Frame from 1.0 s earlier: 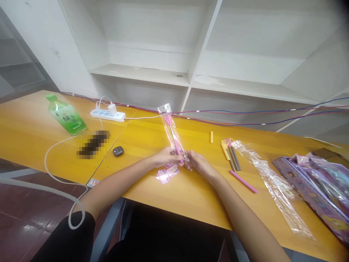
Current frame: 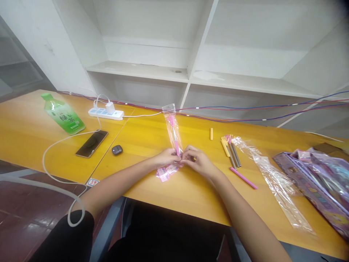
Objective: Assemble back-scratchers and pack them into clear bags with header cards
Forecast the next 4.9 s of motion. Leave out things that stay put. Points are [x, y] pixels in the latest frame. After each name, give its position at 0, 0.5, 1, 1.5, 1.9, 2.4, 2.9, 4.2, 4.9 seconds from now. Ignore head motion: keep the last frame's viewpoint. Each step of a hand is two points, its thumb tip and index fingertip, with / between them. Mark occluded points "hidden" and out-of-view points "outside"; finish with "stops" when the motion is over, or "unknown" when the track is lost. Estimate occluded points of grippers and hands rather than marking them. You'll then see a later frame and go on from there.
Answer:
pink back-scratcher in clear bag: [173, 134] [173, 134] [175, 134] [174, 136] [175, 136] [186, 144] [187, 158] [179, 180] [178, 180]
left hand: [186, 162]/[183, 158] [186, 160]/[183, 160] [185, 164]/[185, 160] [185, 164]/[182, 157] [185, 165]/[182, 157] [185, 177]/[189, 165] [188, 165]/[187, 164] [177, 143]/[178, 143] [175, 141]/[177, 141]
right hand: [181, 161]/[183, 162] [183, 158]/[185, 160] [182, 159]/[187, 156] [183, 158]/[188, 167] [184, 159]/[190, 167] [195, 145]/[188, 146] [189, 148]/[188, 149] [179, 167]/[177, 167] [179, 167]/[173, 163]

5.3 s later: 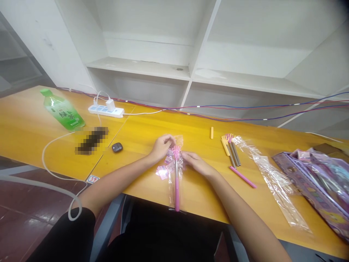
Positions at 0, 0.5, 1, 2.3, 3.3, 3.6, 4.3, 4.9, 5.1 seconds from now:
pink back-scratcher in clear bag: [177, 177] [176, 177] [175, 179] [176, 185] [176, 188] stops
pink header card: hidden hidden hidden [186, 141] [183, 143] [182, 148] [180, 150] stops
left hand: [173, 140]/[174, 144] [174, 138]/[171, 138] [173, 137]/[169, 139] [179, 142]/[179, 141] [178, 140]/[183, 141] stops
right hand: [180, 154]/[179, 162] [175, 168]/[176, 164] [176, 166]/[177, 163] [190, 145]/[191, 146] [189, 146]/[187, 145] [190, 147]/[184, 145] [188, 150]/[183, 146] stops

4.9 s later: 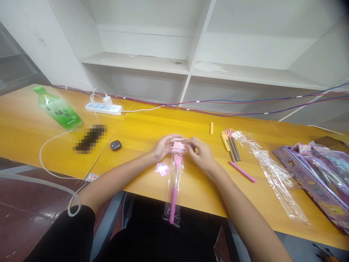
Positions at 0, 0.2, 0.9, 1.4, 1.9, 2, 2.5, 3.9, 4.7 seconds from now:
left hand: [175, 135]/[183, 137] [176, 135]/[183, 137] [181, 148]/[182, 133] [184, 147]/[183, 141] [180, 146]/[181, 141] [180, 146]/[182, 141] [181, 144]/[180, 142] [177, 147]/[180, 142] [179, 146]/[180, 143]
right hand: [187, 146]/[182, 144] [188, 146]/[182, 144] [186, 143]/[186, 144] [188, 142]/[186, 143] [188, 144]/[185, 145] [189, 145]/[185, 146] [184, 144]/[188, 149] [185, 147]/[190, 152] [183, 146]/[190, 152]

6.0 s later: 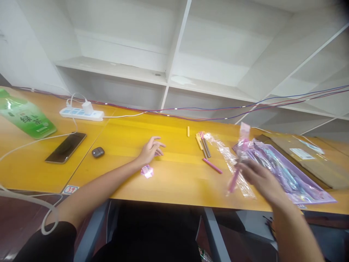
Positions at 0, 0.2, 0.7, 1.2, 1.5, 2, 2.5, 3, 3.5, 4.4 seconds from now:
pink back-scratcher in clear bag: [238, 162] [293, 153] [266, 160] [268, 155] stops
pink header card: [245, 130] [289, 123] [257, 141] stops
yellow-claw telescopic back-scratcher: [202, 146] [202, 146] [202, 146] [202, 146] [202, 140] [197, 142] [206, 138] [175, 146] [174, 145] [182, 145]
long yellow handle sleeve: [200, 143] [200, 143] [200, 143] [200, 143] [201, 143] [193, 139] [207, 131] [183, 138] [181, 138] [167, 152]
left hand: [159, 143]/[161, 140] [162, 146]/[163, 142] [162, 146]/[164, 144] [161, 145]/[163, 143] [161, 145]/[163, 143] [163, 149]/[165, 146] [163, 149]/[166, 147] [169, 155]/[167, 153] [167, 159]/[164, 161] [168, 150]/[166, 154]
right hand: [229, 166]/[225, 168] [284, 150]/[283, 154] [271, 148]/[271, 144] [207, 135]/[205, 137] [201, 141]/[202, 142] [195, 144]/[198, 145] [202, 135]/[204, 136] [176, 141]/[176, 145] [175, 143]/[173, 145] [168, 150]/[171, 160]

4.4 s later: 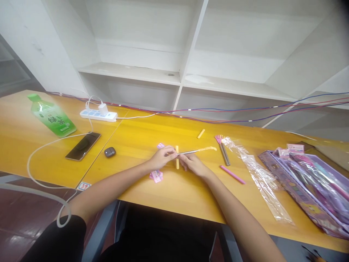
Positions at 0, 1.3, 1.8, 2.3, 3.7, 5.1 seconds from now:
yellow-claw telescopic back-scratcher: [195, 151] [200, 145] [198, 146] [197, 147] [195, 144] [186, 148]
long yellow handle sleeve: [177, 157] [175, 152] [174, 152] [173, 152] [168, 147] [161, 148]
left hand: [179, 154]/[177, 158] [175, 153]/[177, 151] [173, 152]/[175, 154] [172, 153]/[175, 155] [166, 147]/[169, 152] [159, 141]/[162, 142]
right hand: [179, 154]/[182, 165] [210, 136]/[211, 149] [206, 137]/[208, 150] [205, 138]/[207, 151] [203, 141]/[201, 147] [197, 144]/[196, 145]

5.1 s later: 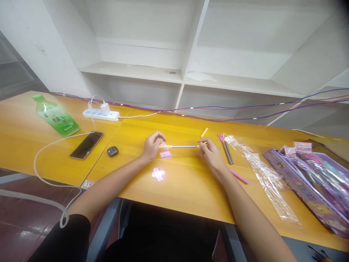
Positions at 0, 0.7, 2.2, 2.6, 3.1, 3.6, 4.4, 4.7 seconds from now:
yellow-claw telescopic back-scratcher: [188, 146] [184, 150] [178, 152] [195, 147] [206, 160] [209, 165] [183, 166] [181, 168]
long yellow handle sleeve: [163, 146] [166, 150] [153, 146] [116, 134] [119, 142] [121, 144] [156, 162] [153, 165]
left hand: [161, 140]/[164, 141] [165, 145]/[168, 147] [170, 154]/[170, 152] [133, 138]/[134, 139] [137, 147]/[134, 149] [137, 148]/[133, 150] [175, 168]/[170, 167] [168, 167]/[168, 169]
right hand: [199, 142]/[199, 144] [190, 147]/[190, 147] [182, 151]/[184, 155] [259, 162]/[253, 163] unknown

